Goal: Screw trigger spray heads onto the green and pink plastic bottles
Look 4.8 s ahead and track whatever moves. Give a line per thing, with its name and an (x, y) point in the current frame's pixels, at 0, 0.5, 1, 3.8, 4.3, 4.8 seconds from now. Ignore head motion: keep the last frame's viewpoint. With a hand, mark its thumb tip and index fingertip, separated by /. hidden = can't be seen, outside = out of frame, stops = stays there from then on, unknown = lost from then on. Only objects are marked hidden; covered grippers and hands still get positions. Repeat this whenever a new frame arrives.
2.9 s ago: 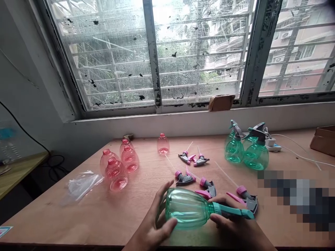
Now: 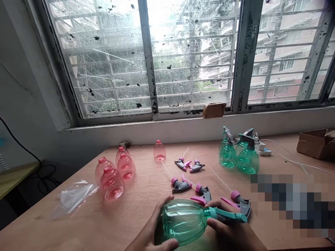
left hand: (175, 240)/(172, 196) (169, 224)/(170, 196) (163, 219)/(168, 194) unknown

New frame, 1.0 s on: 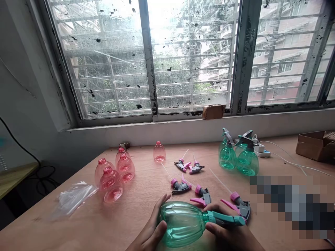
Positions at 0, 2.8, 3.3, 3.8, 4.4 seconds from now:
green plastic bottle: (182, 224) (185, 223) (186, 224) (185, 223) (187, 215)
right hand: (205, 224)/(204, 218) (207, 222)/(206, 217) (208, 224)/(205, 218) (208, 222)/(206, 216) (208, 216)/(208, 213)

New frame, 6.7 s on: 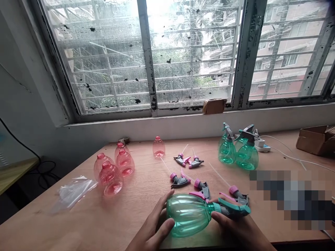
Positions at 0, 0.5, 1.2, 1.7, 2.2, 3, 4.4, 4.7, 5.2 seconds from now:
teal and grey spray head: (231, 208) (230, 209) (230, 210) (230, 212) (229, 212) (229, 215) (229, 218) (232, 223) (228, 215)
left hand: (170, 215)/(172, 191) (168, 212)/(172, 190) (175, 223)/(173, 191) (167, 210)/(167, 188) (171, 218)/(172, 191) (171, 217)/(169, 189) (172, 218)/(173, 194) (181, 239)/(174, 196) (172, 218)/(173, 195)
right hand: (210, 212)/(209, 211) (210, 214)/(208, 211) (209, 215)/(208, 211) (210, 216)/(208, 210) (209, 217)/(207, 210) (210, 220)/(207, 213) (208, 224)/(205, 215) (210, 225)/(206, 214) (220, 217)/(207, 201)

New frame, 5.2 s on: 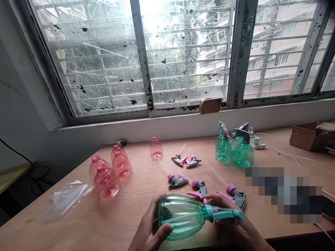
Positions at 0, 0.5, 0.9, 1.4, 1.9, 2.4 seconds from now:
green plastic bottle: (181, 217) (178, 218) (181, 218) (204, 207) (208, 147) (206, 145)
teal and grey spray head: (225, 214) (220, 207) (215, 200) (238, 182) (206, 129) (205, 129)
left hand: (169, 221)/(170, 197) (171, 240)/(162, 196) (178, 241)/(163, 198) (180, 236)/(165, 190) (175, 222)/(175, 200) (172, 220)/(175, 207)
right hand: (217, 217)/(205, 201) (222, 207)/(209, 210) (214, 193)/(214, 222) (235, 186)/(232, 188) (204, 131)/(208, 132) (202, 132)/(204, 128)

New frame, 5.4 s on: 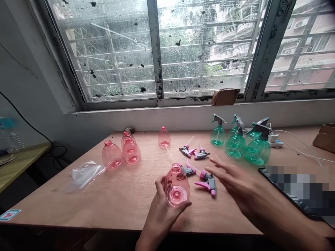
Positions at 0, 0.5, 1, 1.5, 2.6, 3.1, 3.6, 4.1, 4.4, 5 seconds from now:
pink plastic bottle: (177, 186) (174, 182) (175, 183) (178, 190) (191, 195) stops
pink and grey spray head: (209, 181) (212, 176) (252, 176) (260, 180) (233, 189) (232, 189) (234, 188) (235, 193) stops
left hand: (187, 200)/(169, 177) (182, 192)/(166, 169) (174, 188)/(162, 173) (161, 184)/(164, 177) (183, 209)/(180, 177) (179, 198)/(179, 179) (186, 201)/(178, 176) (177, 190)/(176, 176) (183, 196)/(176, 175) (178, 190)/(177, 175)
right hand: (222, 180)/(205, 170) (208, 182)/(203, 175) (247, 174)/(239, 180) (253, 179)/(251, 190) (216, 190)/(217, 189) (214, 191)/(215, 188) (216, 191)/(216, 186) (215, 194)/(218, 200) (215, 194)/(213, 195) (213, 196)/(215, 200)

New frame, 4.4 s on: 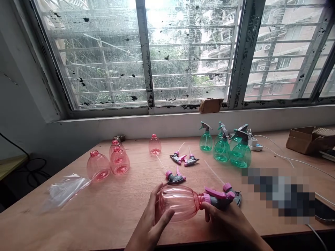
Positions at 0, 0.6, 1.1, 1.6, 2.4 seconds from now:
left hand: (171, 205)/(165, 184) (166, 199)/(167, 184) (166, 198)/(167, 186) (163, 197)/(164, 185) (168, 211)/(160, 183)
right hand: (202, 201)/(201, 202) (200, 203)/(203, 207) (200, 204)/(204, 210) (200, 204)/(205, 213) (199, 205)/(200, 204)

